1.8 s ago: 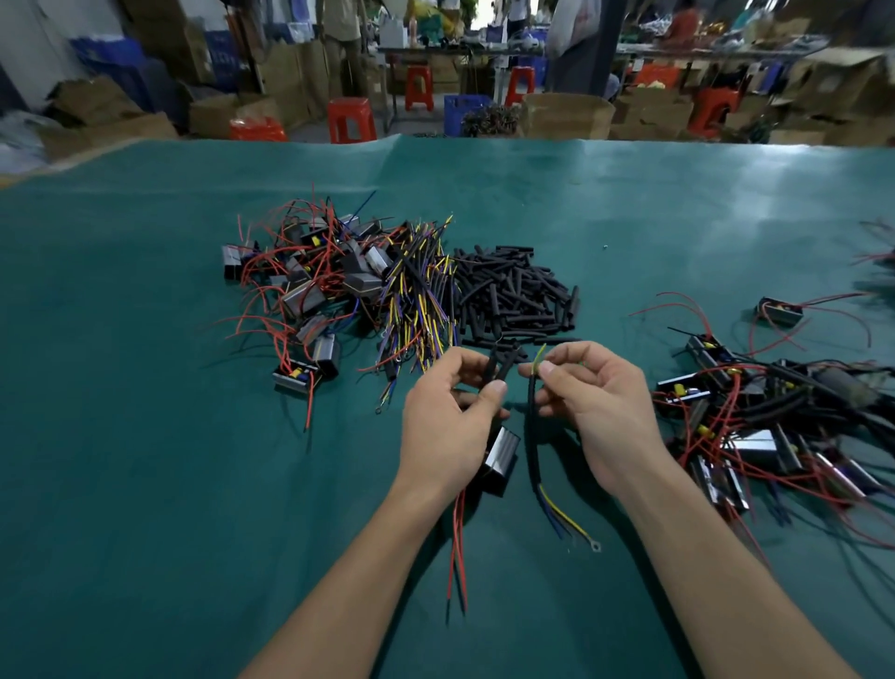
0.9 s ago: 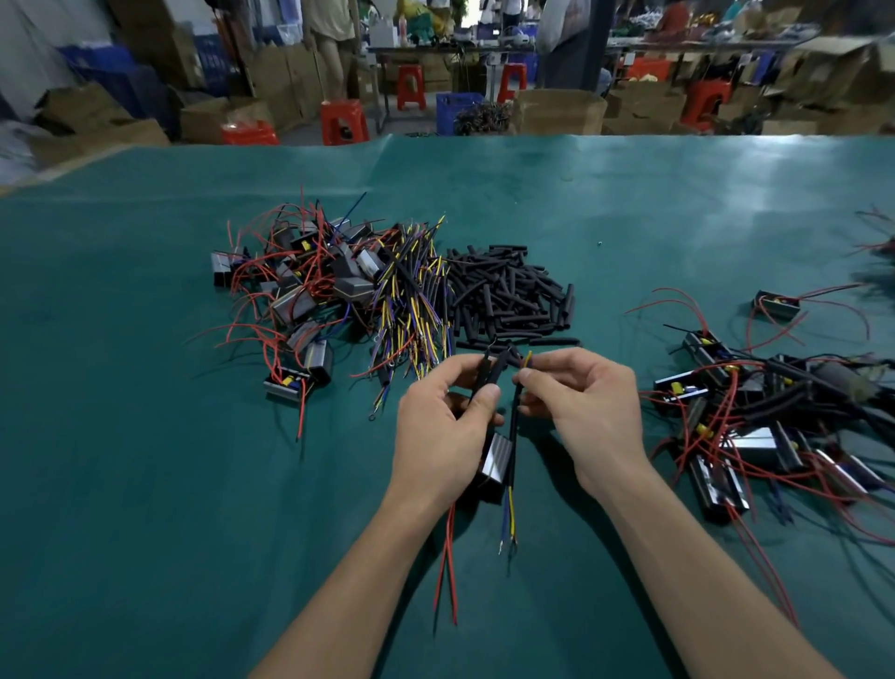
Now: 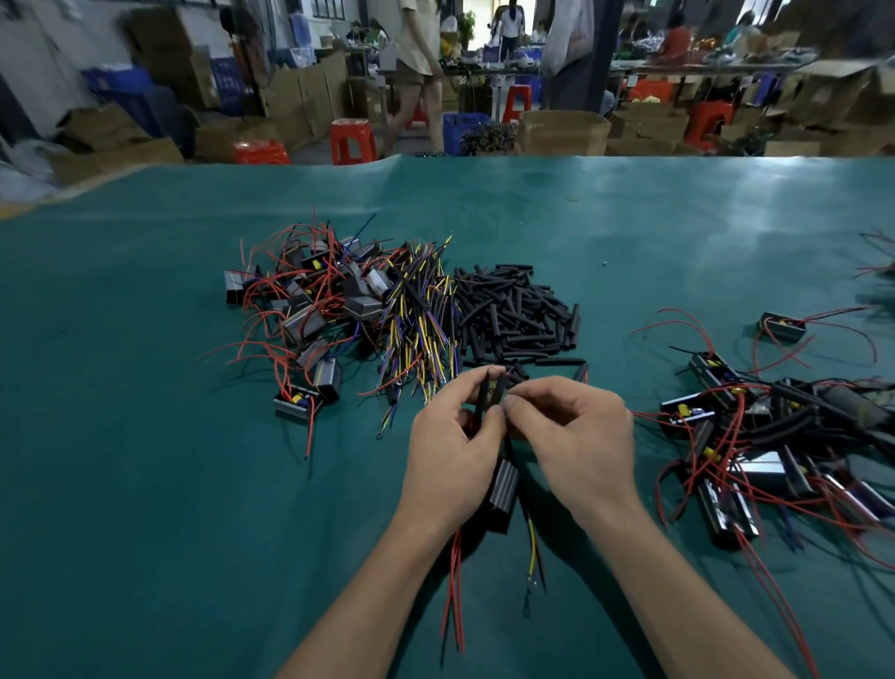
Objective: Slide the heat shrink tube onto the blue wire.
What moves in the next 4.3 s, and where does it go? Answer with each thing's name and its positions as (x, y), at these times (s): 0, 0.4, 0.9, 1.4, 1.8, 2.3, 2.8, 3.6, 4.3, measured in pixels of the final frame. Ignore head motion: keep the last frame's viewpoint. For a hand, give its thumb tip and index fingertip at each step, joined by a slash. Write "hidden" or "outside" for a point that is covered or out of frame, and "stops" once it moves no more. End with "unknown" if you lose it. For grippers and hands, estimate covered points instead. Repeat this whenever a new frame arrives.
black cable with yellow, blue and purple wires: (520, 490) (526, 489) (529, 496) (534, 497) (530, 494) (529, 496) (533, 499) stops
left hand: (496, 408)/(505, 370) (501, 408)/(509, 380) (503, 410)/(509, 384) (506, 416)/(514, 387) (507, 416)/(516, 388) (506, 418)/(517, 389) (511, 420)/(521, 391) stops
right hand: (510, 401)/(506, 397) (513, 407)/(514, 402) (519, 415)/(516, 420) (519, 420)/(526, 429) (527, 421)/(525, 433) (534, 417)/(539, 433) (529, 418)/(529, 437) (523, 419)/(533, 431) (535, 421)/(527, 435)

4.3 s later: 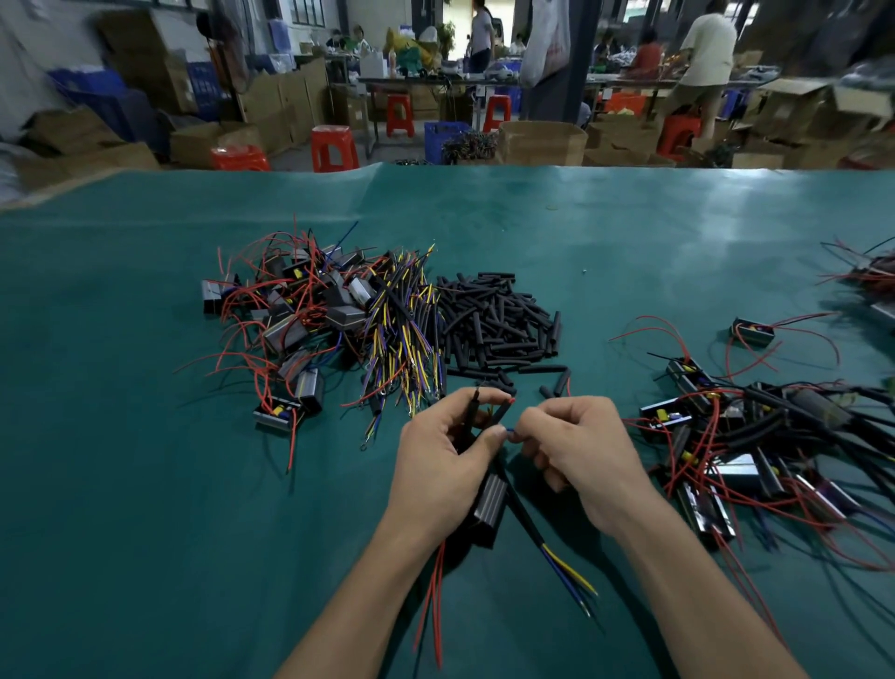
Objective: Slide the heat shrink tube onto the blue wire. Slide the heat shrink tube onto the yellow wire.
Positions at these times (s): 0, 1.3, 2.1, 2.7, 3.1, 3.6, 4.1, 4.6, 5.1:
silver-black module with red wires: (488, 507) (488, 505) (482, 484) (482, 482) (483, 484) (487, 492) stops
black cable with yellow, blue and purple wires: (520, 511) (516, 505) (531, 413) (532, 404) (542, 431) (527, 509) (501, 491) (496, 493) (500, 499)
left hand: (501, 430)/(509, 400) (503, 429)/(505, 393) (468, 399)/(466, 400) (466, 402)/(462, 408) (469, 404)/(467, 409) (483, 414)/(479, 398) (491, 414)/(496, 401) (490, 414)/(496, 406) (499, 421)/(508, 417)
right hand: (519, 429)/(512, 443) (524, 423)/(517, 444) (564, 394)/(546, 401) (598, 356)/(594, 355) (565, 384)/(566, 381) (484, 436)/(483, 412) (503, 410)/(499, 402) (522, 400)/(516, 406) (521, 404)/(515, 417)

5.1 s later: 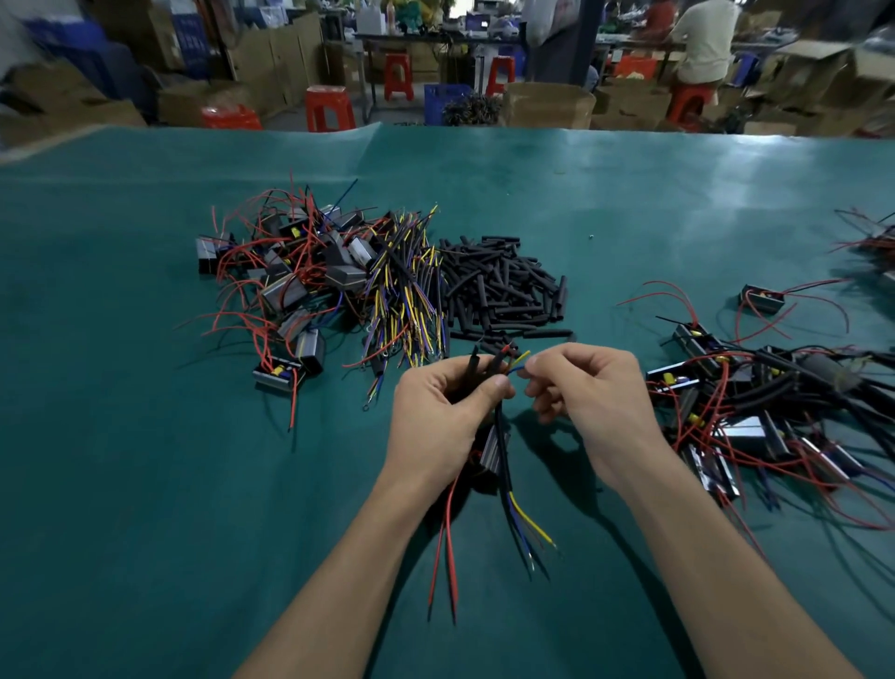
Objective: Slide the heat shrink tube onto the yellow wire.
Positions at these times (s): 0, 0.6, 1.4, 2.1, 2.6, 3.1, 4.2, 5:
black cable with yellow, blue and purple wires: (503, 458) (504, 461) (502, 456) (561, 293) (367, 306) hidden hidden hidden
black cable with yellow, blue and purple wires: hidden hidden hidden hidden hidden hidden (548, 323) (586, 388)
left hand: (504, 381)/(513, 377) (506, 382)/(514, 373) (506, 381)/(515, 373) (494, 377)/(504, 384) (494, 377)/(503, 381) (497, 377)/(506, 381) (492, 372)/(503, 382) (487, 366)/(504, 345)
right hand: (527, 365)/(521, 377) (533, 372)/(526, 389) (523, 374)/(515, 374) (587, 215)/(589, 212) (402, 287)/(371, 285) (410, 335)/(445, 326) (518, 308)/(516, 284) (580, 321)/(553, 367)

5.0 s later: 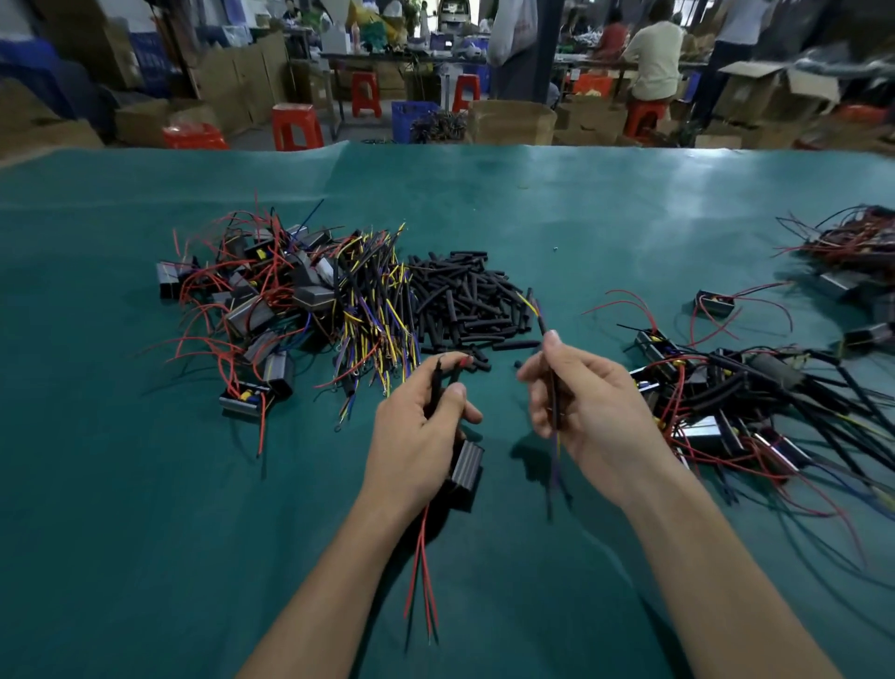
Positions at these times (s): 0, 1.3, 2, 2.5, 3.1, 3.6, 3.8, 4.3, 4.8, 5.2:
black cable with yellow, blue and purple wires: (552, 399) (486, 449) (489, 469) (481, 477) (473, 484) (446, 490) (445, 493) (445, 498) stops
left hand: (457, 381)/(473, 360) (456, 382)/(463, 372) (481, 402)/(495, 386) (481, 409)/(484, 389) (479, 411)/(499, 386) (478, 395)/(486, 394) (471, 392)/(475, 393) (478, 393)/(479, 405) stops
right hand: (543, 334)/(520, 380) (480, 401)/(489, 373) (498, 407)/(476, 367) (485, 394)/(503, 383) (501, 386)/(503, 385) (495, 393)/(492, 389) (490, 398)/(490, 398) (508, 404)/(499, 412) (493, 403)/(500, 418) (504, 401)/(505, 408)

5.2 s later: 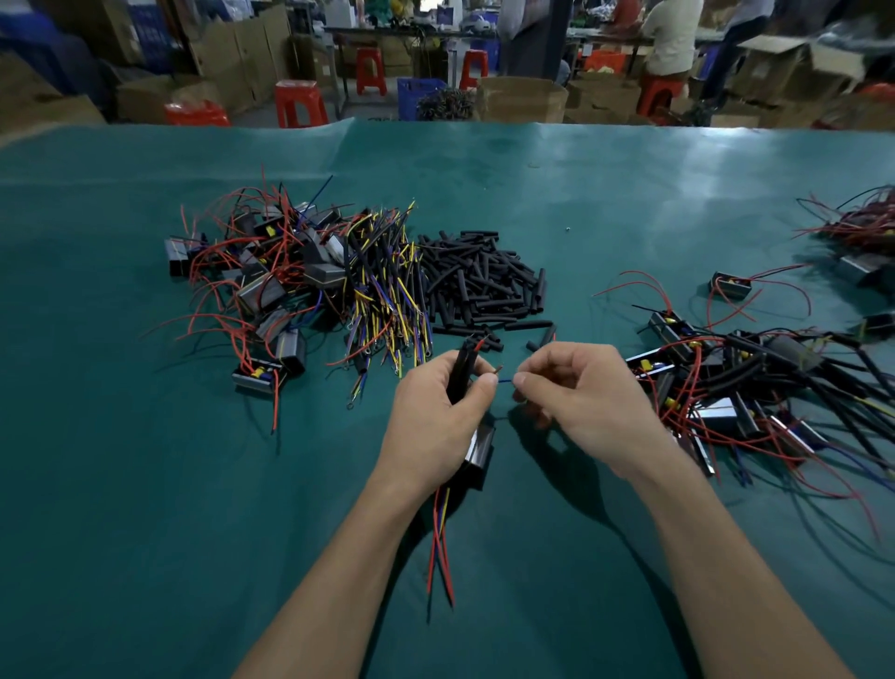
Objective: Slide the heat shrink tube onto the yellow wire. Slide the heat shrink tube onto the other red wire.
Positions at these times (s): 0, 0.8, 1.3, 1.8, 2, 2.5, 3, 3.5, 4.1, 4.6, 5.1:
black cable with yellow, blue and purple wires: (454, 479) (453, 481) (453, 480) (454, 479) (454, 479) (454, 478) (483, 398) (560, 355) (512, 457) (484, 449) (486, 458)
left hand: (490, 373)/(489, 385) (495, 376)/(491, 386) (493, 376)/(490, 387) (488, 374)/(489, 384) (489, 373)/(489, 384) (489, 372)/(490, 381) (482, 353)/(507, 361) (481, 362)/(500, 350) (478, 354)/(499, 354) (483, 358)/(498, 364) (487, 363)/(500, 365)
right hand: (518, 380)/(519, 387) (504, 368)/(506, 366) (504, 370)/(509, 379) (516, 373)/(514, 384) (514, 379)/(517, 393) (518, 357)/(514, 367) (524, 355)/(523, 353) (630, 306)/(624, 303) (494, 369)/(489, 365) (495, 344)/(492, 341) (489, 354)/(487, 354)

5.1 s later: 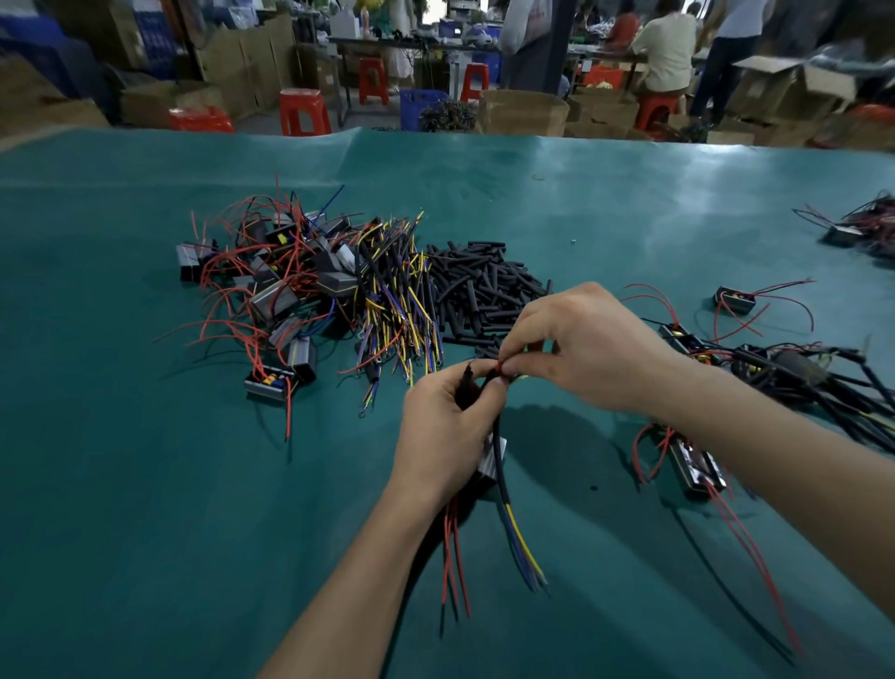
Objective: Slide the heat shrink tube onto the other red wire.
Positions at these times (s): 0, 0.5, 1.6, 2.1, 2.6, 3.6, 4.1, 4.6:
silver-black module with red wires: (489, 461) (491, 474) (489, 479) (493, 470) (493, 473) (492, 472) (497, 474) (499, 473)
black cable with yellow, blue and purple wires: (499, 469) (507, 478) (508, 483) (507, 484) (506, 485) (507, 487) stops
left hand: (501, 374)/(513, 376) (514, 383)/(515, 382) (515, 393)/(514, 385) (512, 391)/(517, 386) (510, 391)/(512, 380) (506, 394)/(516, 394) (505, 398)/(522, 392) (517, 391)/(519, 392)
right hand: (503, 365)/(500, 365) (514, 377)/(540, 380) (519, 395)/(531, 403) (519, 389)/(517, 372) (522, 396)/(527, 379) (516, 391)/(521, 383) (518, 390)/(518, 386) (529, 400)/(530, 385)

